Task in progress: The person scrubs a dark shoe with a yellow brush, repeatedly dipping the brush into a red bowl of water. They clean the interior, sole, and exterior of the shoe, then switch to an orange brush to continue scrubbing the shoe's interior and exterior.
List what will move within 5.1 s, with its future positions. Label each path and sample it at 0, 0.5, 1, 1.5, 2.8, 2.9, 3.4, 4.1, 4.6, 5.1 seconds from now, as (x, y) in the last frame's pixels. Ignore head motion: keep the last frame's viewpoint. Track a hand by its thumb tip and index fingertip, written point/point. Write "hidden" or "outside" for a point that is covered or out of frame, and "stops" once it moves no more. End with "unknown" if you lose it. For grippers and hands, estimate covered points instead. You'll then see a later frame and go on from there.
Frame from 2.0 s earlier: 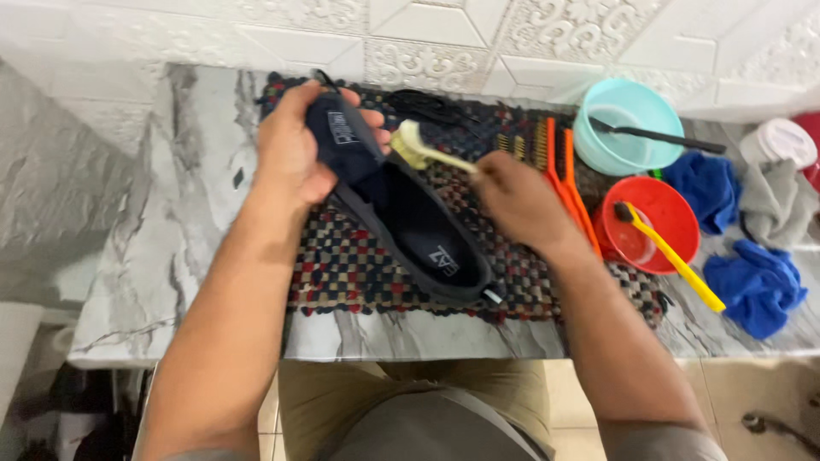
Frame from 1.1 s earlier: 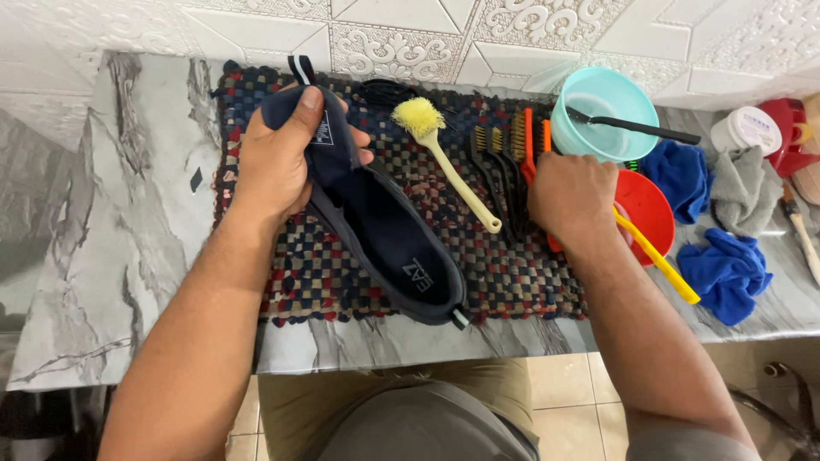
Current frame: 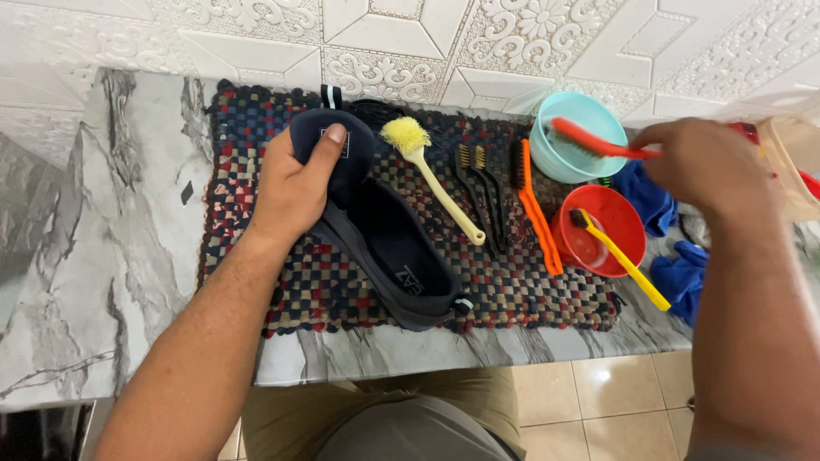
orange brush with brass bristles: (605, 146) (625, 156) (366, 198) (364, 167) (336, 141) (371, 132) (438, 121) (445, 99) (346, 186) (401, 158)
left hand: (339, 135)/(354, 138) (323, 128)/(350, 119) (307, 112)/(356, 124) (301, 119)/(325, 132) (351, 164)/(353, 140) (352, 167)/(355, 148) (350, 165)/(348, 143) (345, 162)/(350, 141) (310, 119)/(325, 130) (315, 122)/(310, 142)
right hand: (656, 169)/(635, 160) (664, 189)/(659, 165) (421, 205)/(405, 188) (413, 171)/(401, 165) (395, 161)/(381, 143) (425, 156)/(416, 135) (463, 144)/(454, 128) (468, 129)/(466, 109) (398, 180)/(390, 171) (442, 167)/(430, 148)

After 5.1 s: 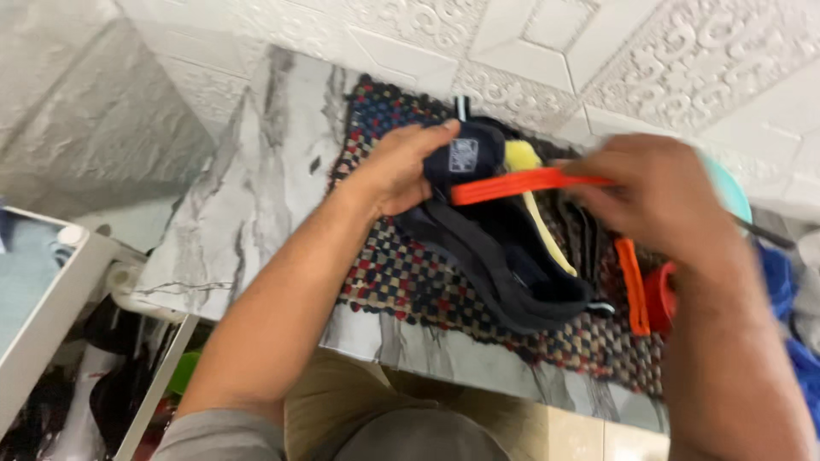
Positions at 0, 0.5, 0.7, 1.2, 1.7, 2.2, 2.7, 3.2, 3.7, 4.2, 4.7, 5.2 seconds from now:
dark navy sneaker: (487, 241) (487, 241) (481, 240) (485, 248) (485, 247) (481, 247) (475, 246) (470, 239) (458, 238) (464, 236) (451, 194) (450, 222)
orange brush with brass bristles: (532, 181) (588, 153) (533, 154) (596, 134) (620, 230) (553, 226) (554, 249) (558, 251) (543, 261) (575, 250) (534, 280) (581, 288)
left hand: (457, 131)/(444, 148) (457, 117)/(453, 159) (445, 117)/(457, 146) (433, 110)/(460, 148) (483, 214)/(494, 176) (491, 195)/(476, 194) (491, 194)/(477, 197) (492, 189)/(476, 189) (415, 213)/(351, 206) (423, 180)/(375, 177) (425, 190)/(459, 178) (429, 203)/(438, 203)
right hand: (571, 198)/(563, 177) (619, 180)/(615, 159) (582, 177)/(576, 156) (621, 169)/(624, 150) (669, 270)/(646, 234) (611, 276)/(601, 253) (631, 283)/(582, 260) (614, 293)/(577, 256) (555, 315)/(562, 278) (543, 312)/(558, 275) (530, 333)/(533, 298) (644, 365)/(605, 308)

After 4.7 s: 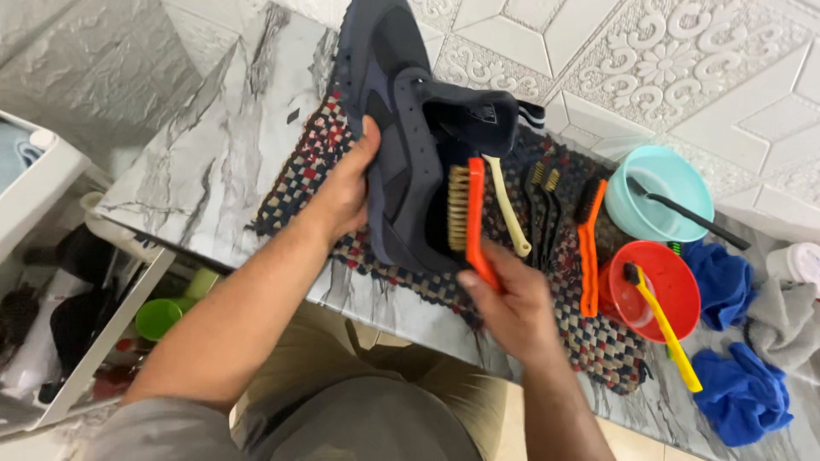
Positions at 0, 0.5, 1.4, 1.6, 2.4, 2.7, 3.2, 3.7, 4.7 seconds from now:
dark navy sneaker: (404, 141) (401, 169) (448, 188) (454, 192) (481, 184) (485, 176) (426, 174) (394, 141) (517, 190)
orange brush with brass bristles: (474, 233) (515, 243) (499, 255) (457, 308) (484, 316) (493, 321) (451, 303) (466, 303) (469, 313)
left hand: (374, 129)/(416, 130) (374, 138)/(397, 156) (436, 167)/(441, 137) (442, 173)/(451, 141) (455, 183)/(483, 129) (444, 181)/(474, 122) (360, 178)/(400, 147) (329, 156)/(380, 124) (447, 228)/(498, 147)
right hand: (464, 284)/(471, 251) (561, 317)/(535, 262) (521, 311)/(490, 273) (497, 343)/(468, 311) (533, 348)/(493, 317) (548, 360)/(504, 332) (497, 346)/(508, 363) (507, 333)/(485, 318) (513, 355)/(519, 372)

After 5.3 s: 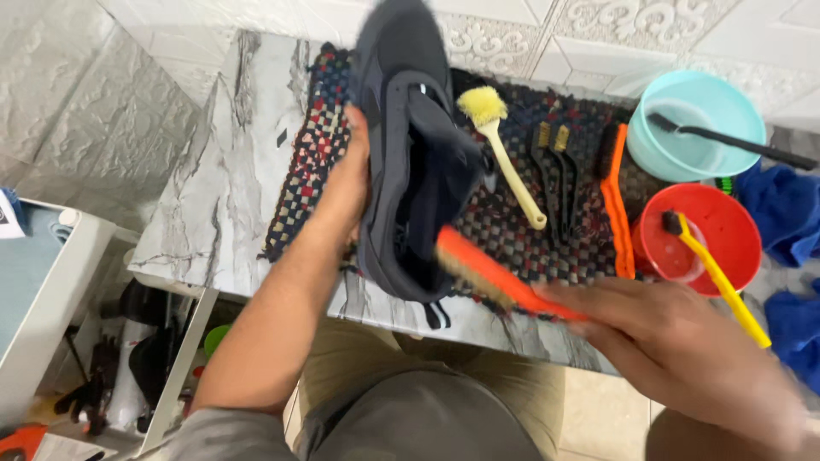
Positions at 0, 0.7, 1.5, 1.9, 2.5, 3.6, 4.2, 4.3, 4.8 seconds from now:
dark navy sneaker: (407, 160) (412, 233) (384, 220) (382, 217) (391, 206) (372, 207) (382, 214) (394, 211) (417, 210)
orange brush with brass bristles: (506, 282) (441, 233) (407, 187) (386, 177) (412, 254) (402, 197) (495, 253) (578, 227) (756, 138)
left hand: (355, 120)/(407, 149) (439, 180)/(464, 138) (387, 110)/(371, 130) (378, 105)/(374, 124) (377, 103)/(369, 125) (377, 105)/(375, 122) (378, 106)/(378, 124) (390, 113)/(385, 120) (419, 161)/(430, 142)
right hand: (584, 333)/(543, 297) (529, 290)/(489, 251) (450, 230)/(444, 225) (425, 213)/(430, 222) (486, 302)/(436, 254) (439, 266)/(439, 263) (594, 284)/(539, 252) (682, 259)/(644, 222) (810, 174)/(810, 158)

